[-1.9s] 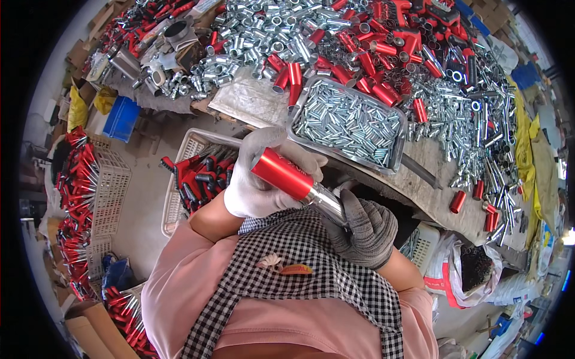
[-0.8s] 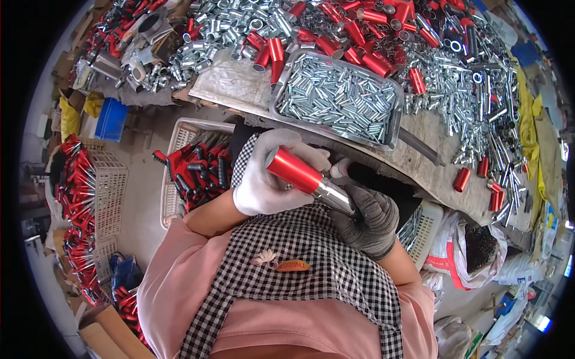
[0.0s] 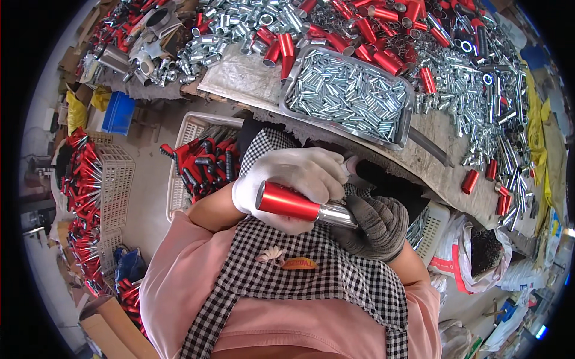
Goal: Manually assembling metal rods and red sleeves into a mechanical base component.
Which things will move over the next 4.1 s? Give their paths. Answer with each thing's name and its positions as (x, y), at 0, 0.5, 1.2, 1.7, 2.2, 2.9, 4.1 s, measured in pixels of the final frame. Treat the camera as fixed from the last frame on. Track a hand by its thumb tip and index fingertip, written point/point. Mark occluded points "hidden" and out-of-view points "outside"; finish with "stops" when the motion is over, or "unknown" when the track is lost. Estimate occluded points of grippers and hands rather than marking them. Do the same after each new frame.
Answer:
red cylindrical sleeve: (288, 203) (294, 198) (301, 184) (311, 150) (333, 123) (331, 110) hidden
slotted steel barrel tube: (338, 216) (342, 213) (345, 206) (346, 185) (356, 165) (358, 163) (376, 158)
left hand: (313, 228)/(325, 205) (313, 223)/(319, 187) (317, 217)/(320, 170) (326, 184)/(314, 112) (342, 150)/(337, 98) (335, 128)/(334, 85) (357, 147)/(359, 141)
right hand: (335, 223)/(351, 196) (337, 222)/(354, 196) (341, 216)/(361, 190) (340, 206)/(356, 175) (360, 182)/(352, 172) (377, 184)/(355, 168) (389, 181)/(395, 161)

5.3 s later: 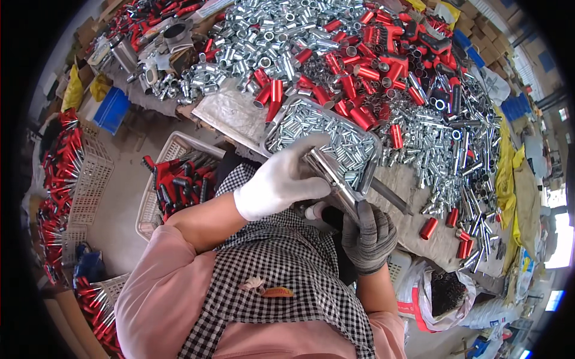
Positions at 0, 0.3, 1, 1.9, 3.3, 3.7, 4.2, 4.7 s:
red cylindrical sleeve: hidden hidden (315, 159) (306, 157) (278, 183) (310, 202) (297, 151) (307, 146)
slotted steel barrel tube: (334, 182) (334, 190) (318, 205) (322, 205) hidden hidden hidden hidden
left hand: (323, 187)/(324, 139) (324, 200)/(327, 142) (297, 169)/(304, 148) (305, 155)/(315, 134) (285, 209)/(281, 201) (311, 220)/(309, 204) (301, 170)/(292, 158) (299, 167)/(289, 153)
right hand: (347, 215)/(362, 200) (343, 218)/(364, 201) (326, 240)/(325, 219) (329, 233)/(321, 214) (354, 122)/(351, 120) (329, 211)/(328, 189) (432, 104)/(447, 106) (442, 90)/(454, 88)

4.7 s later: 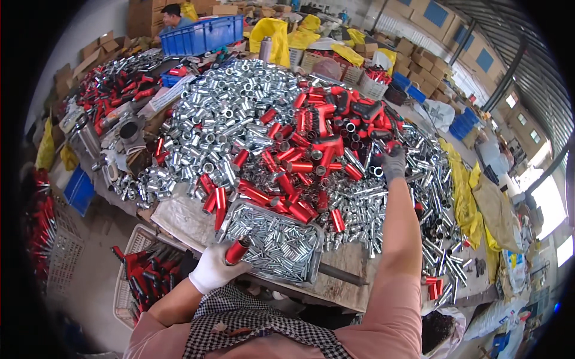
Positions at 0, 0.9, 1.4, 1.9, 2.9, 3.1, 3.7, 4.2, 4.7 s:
red cylindrical sleeve: (237, 250) (253, 298) (256, 310) (255, 319) (243, 282) (232, 275) (245, 297) stops
slotted steel barrel tube: hidden hidden hidden hidden (187, 232) (187, 242) (187, 269) (181, 271) hidden
red and black pistol-grip handle: (392, 148) (302, 295) (295, 311) (287, 325) (273, 318) (279, 280) (273, 312) (273, 311) (273, 306)
left hand: (235, 270)/(224, 259) (241, 305)/(238, 296) (248, 322)/(246, 311) (246, 334)/(247, 329) (230, 269)/(222, 265) (223, 281)/(222, 273) (228, 291)/(227, 285) (221, 292)/(221, 285) (228, 303)/(227, 295)
right hand: (355, 149)/(366, 142) (300, 310)/(290, 287) (295, 314)/(278, 305) (291, 331)/(269, 323) (283, 293)/(253, 296) (291, 282)/(271, 287) (270, 326)/(259, 312) (268, 322)/(266, 311) (273, 318)/(263, 307)

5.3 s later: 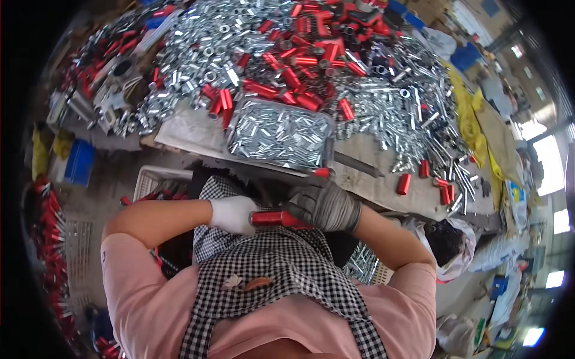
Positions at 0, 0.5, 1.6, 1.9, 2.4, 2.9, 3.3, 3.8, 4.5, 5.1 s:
red cylindrical sleeve: (267, 218) (266, 161) hidden hidden hidden hidden hidden hidden hidden hidden
slotted steel barrel tube: hidden (236, 128) (265, 194) (264, 190) (255, 189) (230, 186) (234, 192) (258, 210) (263, 212) (267, 213)
red and black pistol-grip handle: (298, 216) (294, 191) (223, 234) (223, 232) hidden hidden hidden hidden (203, 225) (206, 224)
small steel nozzle insert: hidden hidden hidden hidden (265, 177) (241, 172) (247, 178) (286, 195) (289, 198) (294, 201)
silver steel end cap: hidden hidden hidden hidden hidden hidden (208, 89) (267, 200) (267, 202) (274, 204)
left hand: (250, 231)/(248, 224) (216, 125)/(221, 111) (274, 201)/(281, 194) (273, 198)/(280, 190) (269, 197)/(266, 180) (243, 192)/(239, 173) (248, 199)/(243, 180) (270, 220)/(268, 206) (276, 222)/(270, 206) (278, 224)/(274, 205)
right hand: (301, 219)/(287, 205) (276, 210)/(277, 180) (356, 106)/(368, 105) (355, 106)/(362, 103) (269, 182)/(260, 169) (204, 111)/(209, 96) (206, 94)/(211, 82) (274, 213)/(264, 193) (276, 217)/(265, 171) (282, 212)/(272, 175)

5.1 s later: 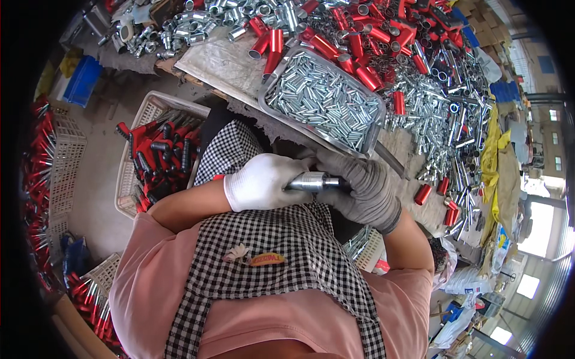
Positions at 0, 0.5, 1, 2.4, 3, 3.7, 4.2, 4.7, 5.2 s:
slotted steel barrel tube: (294, 184) (289, 181) hidden hidden hidden hidden hidden (302, 165) (303, 170)
red and black pistol-grip handle: (219, 178) (220, 176) (242, 198) (320, 211) hidden hidden hidden hidden hidden
small steel nozzle insert: (332, 182) (326, 182) (309, 180) hidden hidden hidden hidden hidden hidden
silver steel end cap: (313, 181) (306, 180) (301, 181) hidden hidden hidden hidden hidden (296, 165)
left hand: (303, 200)/(304, 176) (300, 196)/(297, 175) (296, 189)/(311, 160) (315, 178)/(321, 182) (307, 163)/(316, 165) (302, 185)/(302, 182) (303, 190)/(301, 186) (328, 211)/(316, 201) (324, 208)/(309, 202)
right hand: (317, 191)/(322, 149) (313, 198)/(313, 168) (269, 213)/(258, 171) (312, 195)/(313, 187) (305, 158)/(302, 160) (312, 145)/(311, 139) (302, 164)/(302, 156) (311, 185)/(308, 164) (311, 185)/(299, 168)

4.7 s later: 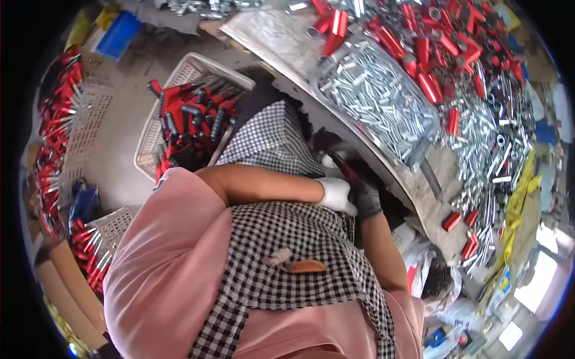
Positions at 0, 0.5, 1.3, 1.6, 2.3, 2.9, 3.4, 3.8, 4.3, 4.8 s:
red cylindrical sleeve: (347, 171) (345, 175) (343, 174) (344, 173) (346, 174) hidden hidden hidden (353, 187) (289, 143)
slotted steel barrel tube: (338, 160) (337, 165) (335, 164) (335, 163) (337, 164) hidden hidden hidden (343, 163) (265, 116)
red and black pistol-grip handle: hidden hidden hidden hidden hidden hidden hidden hidden (364, 215) (328, 194)
silver steel end cap: hidden (330, 158) hidden hidden hidden hidden hidden hidden (334, 145) (245, 93)
left hand: (353, 215)/(343, 201) (349, 210)/(335, 200) (348, 210)/(334, 199) (350, 208)/(335, 195) (352, 209)/(334, 196) (332, 170)/(332, 168) (331, 177)/(335, 172) (326, 181)/(327, 178) (326, 132)/(345, 144) (219, 66)/(241, 80)
right hand: (341, 182)/(343, 160) (341, 182)/(332, 162) (333, 177)/(342, 164) (333, 183)/(338, 169) (337, 172)/(342, 163) (347, 151)/(347, 137) (356, 144)/(358, 132) (345, 165)/(347, 152) (361, 220)/(359, 199) (330, 155)/(302, 158)

